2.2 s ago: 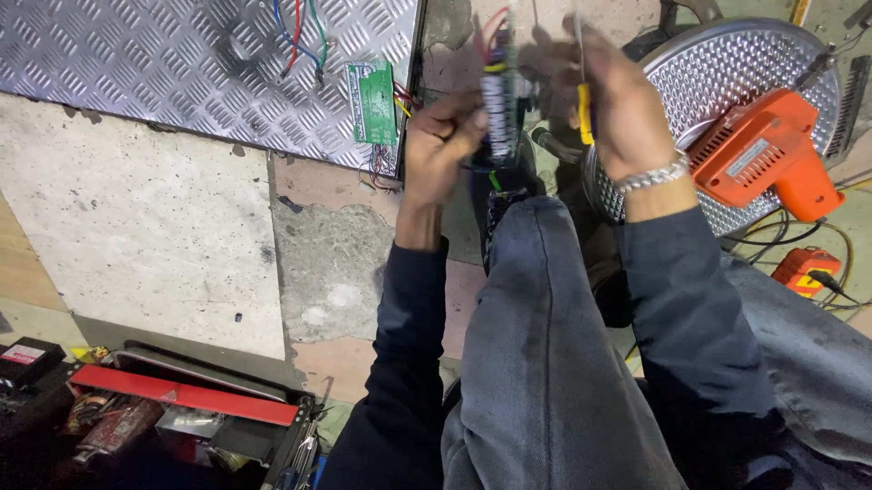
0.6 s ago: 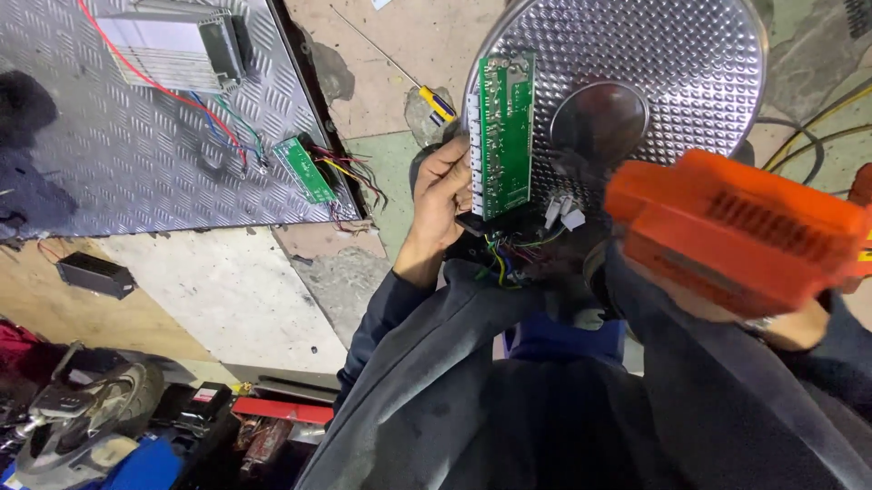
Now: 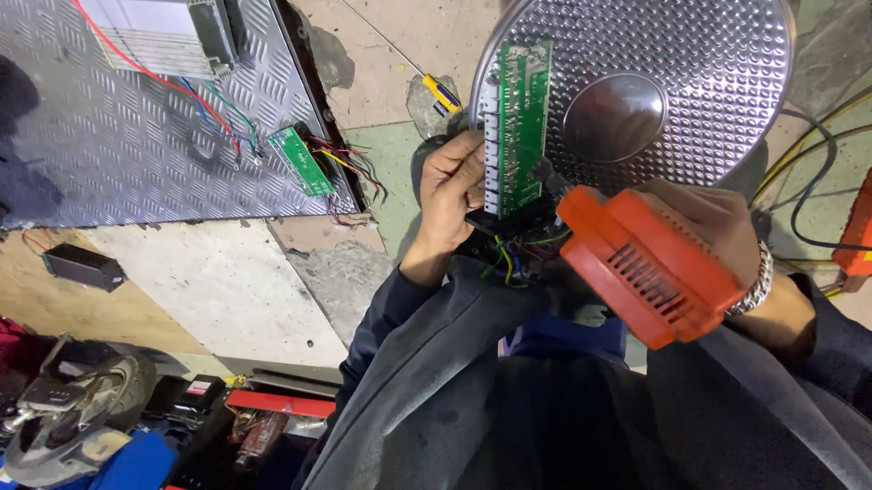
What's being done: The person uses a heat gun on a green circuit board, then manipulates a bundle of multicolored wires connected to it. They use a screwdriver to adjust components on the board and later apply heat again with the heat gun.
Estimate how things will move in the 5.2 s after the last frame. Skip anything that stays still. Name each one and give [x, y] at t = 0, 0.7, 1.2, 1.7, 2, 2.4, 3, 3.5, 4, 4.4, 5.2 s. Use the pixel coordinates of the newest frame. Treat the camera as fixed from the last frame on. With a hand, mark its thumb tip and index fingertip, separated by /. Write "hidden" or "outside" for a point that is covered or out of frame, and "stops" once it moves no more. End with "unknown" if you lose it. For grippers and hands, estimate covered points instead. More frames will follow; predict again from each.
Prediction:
orange heat gun: [646, 264] [628, 277] [638, 283] [638, 283] [638, 284] [638, 284] [635, 285] [642, 285] [653, 284] [655, 283] [663, 280]
left hand: [482, 154]/[494, 133] [489, 154]/[499, 135] [502, 154]/[514, 142] [506, 153]/[513, 137] [507, 154]/[516, 139] [507, 154]/[515, 141] [507, 155]/[517, 141] [508, 155]/[518, 145] [508, 154]/[518, 150] [508, 154]/[517, 150] [509, 154]/[519, 140]
right hand: [597, 264]/[622, 233] [627, 218]/[630, 215] [648, 201]/[657, 216] [650, 200]/[660, 216] [652, 199]/[664, 219] [651, 202]/[664, 220] [651, 205]/[665, 218] [657, 200]/[668, 221] [652, 213]/[664, 222] [638, 229]/[661, 228] [618, 237]/[667, 241]

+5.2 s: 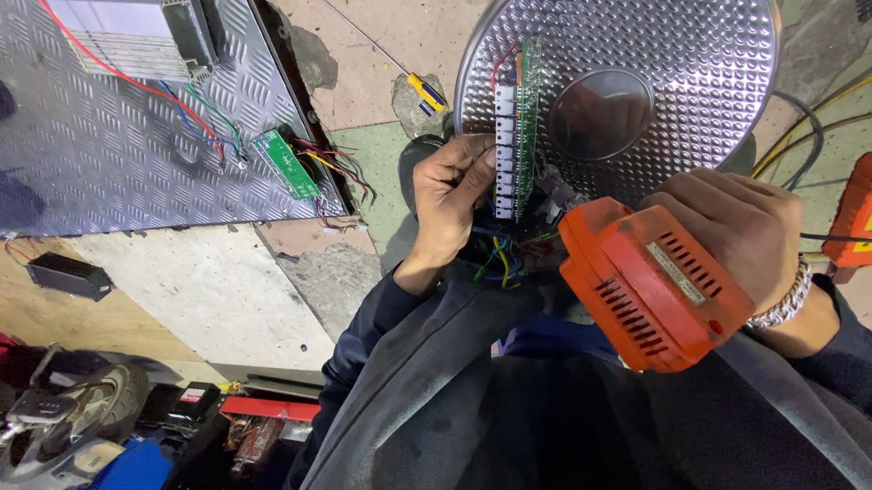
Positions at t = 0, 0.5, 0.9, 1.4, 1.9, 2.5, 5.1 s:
right hand: [606, 238]/[656, 241] [642, 204]/[661, 231] [638, 211]/[659, 226] [639, 204]/[661, 229] [643, 210]/[660, 227] [629, 224]/[663, 233] unknown

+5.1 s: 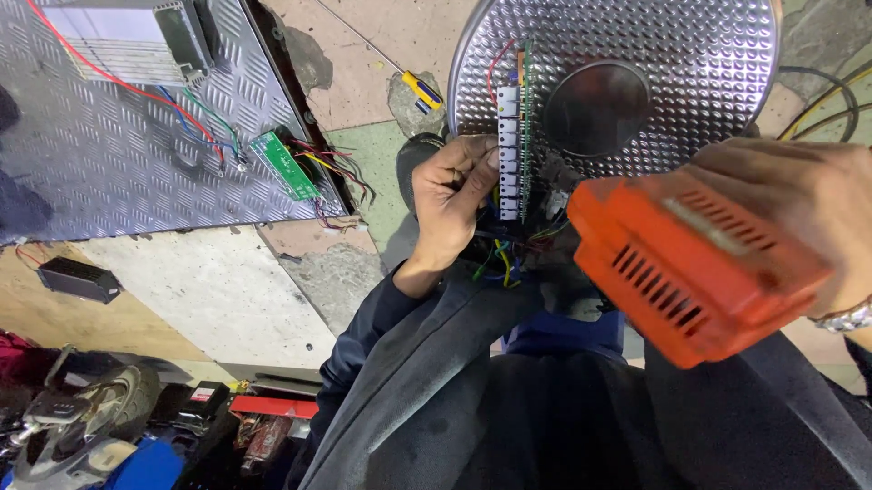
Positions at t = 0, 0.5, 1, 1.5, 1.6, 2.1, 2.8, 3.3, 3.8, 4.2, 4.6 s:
orange heat gun: hidden [636, 295] [642, 294] [670, 280] [671, 280] [674, 270] [645, 287] [629, 294] [626, 300] [598, 302] [624, 296]

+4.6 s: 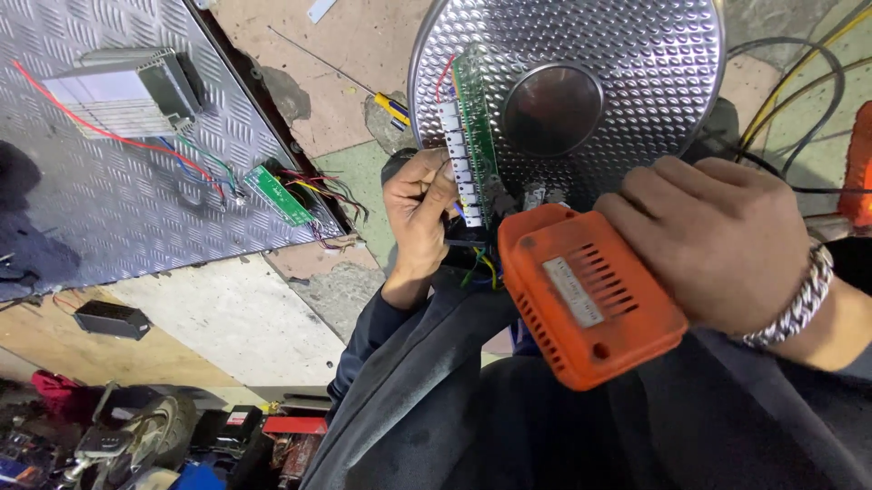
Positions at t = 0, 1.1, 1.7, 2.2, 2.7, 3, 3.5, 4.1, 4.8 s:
orange heat gun: [590, 293] [638, 253] [630, 255] [620, 261] [620, 267] [618, 265] [619, 265] [618, 263] [610, 267]
left hand: [449, 169]/[455, 157] [448, 173]/[452, 154] [446, 170]/[453, 159] [448, 164]/[452, 156] [445, 168]/[449, 157] [440, 167]/[444, 158] [442, 165]/[447, 154] [440, 169]/[451, 160] [439, 163]/[444, 198]
right hand: [611, 210]/[616, 217] [590, 291]/[584, 185] [582, 280]/[575, 186] [599, 232]/[587, 199] [585, 227]/[576, 195] [580, 227]/[573, 196] [585, 231]/[581, 199] [584, 227]/[607, 205] [581, 220]/[621, 214]

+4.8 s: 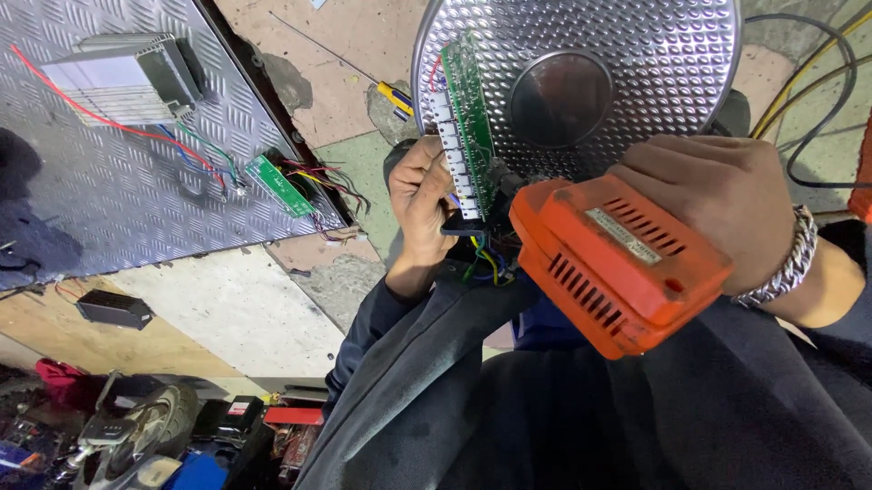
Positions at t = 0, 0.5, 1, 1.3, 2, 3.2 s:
long green circuit board with multicolored wires: [463, 133] [460, 132] [457, 135] [454, 136] [453, 134] [452, 118]
orange heat gun: [619, 261] [606, 269] [593, 276] [586, 277] [580, 271] [642, 119]
left hand: [444, 153]/[448, 189] [443, 158]/[451, 172] [438, 159]/[446, 174] [440, 158]/[445, 169] [423, 170]/[430, 135] [422, 177]/[424, 163]
right hand: [589, 214]/[630, 208] [604, 181]/[621, 203] [604, 179]/[615, 202] [605, 184]/[605, 200] [598, 185]/[602, 198] [474, 192]/[486, 108]

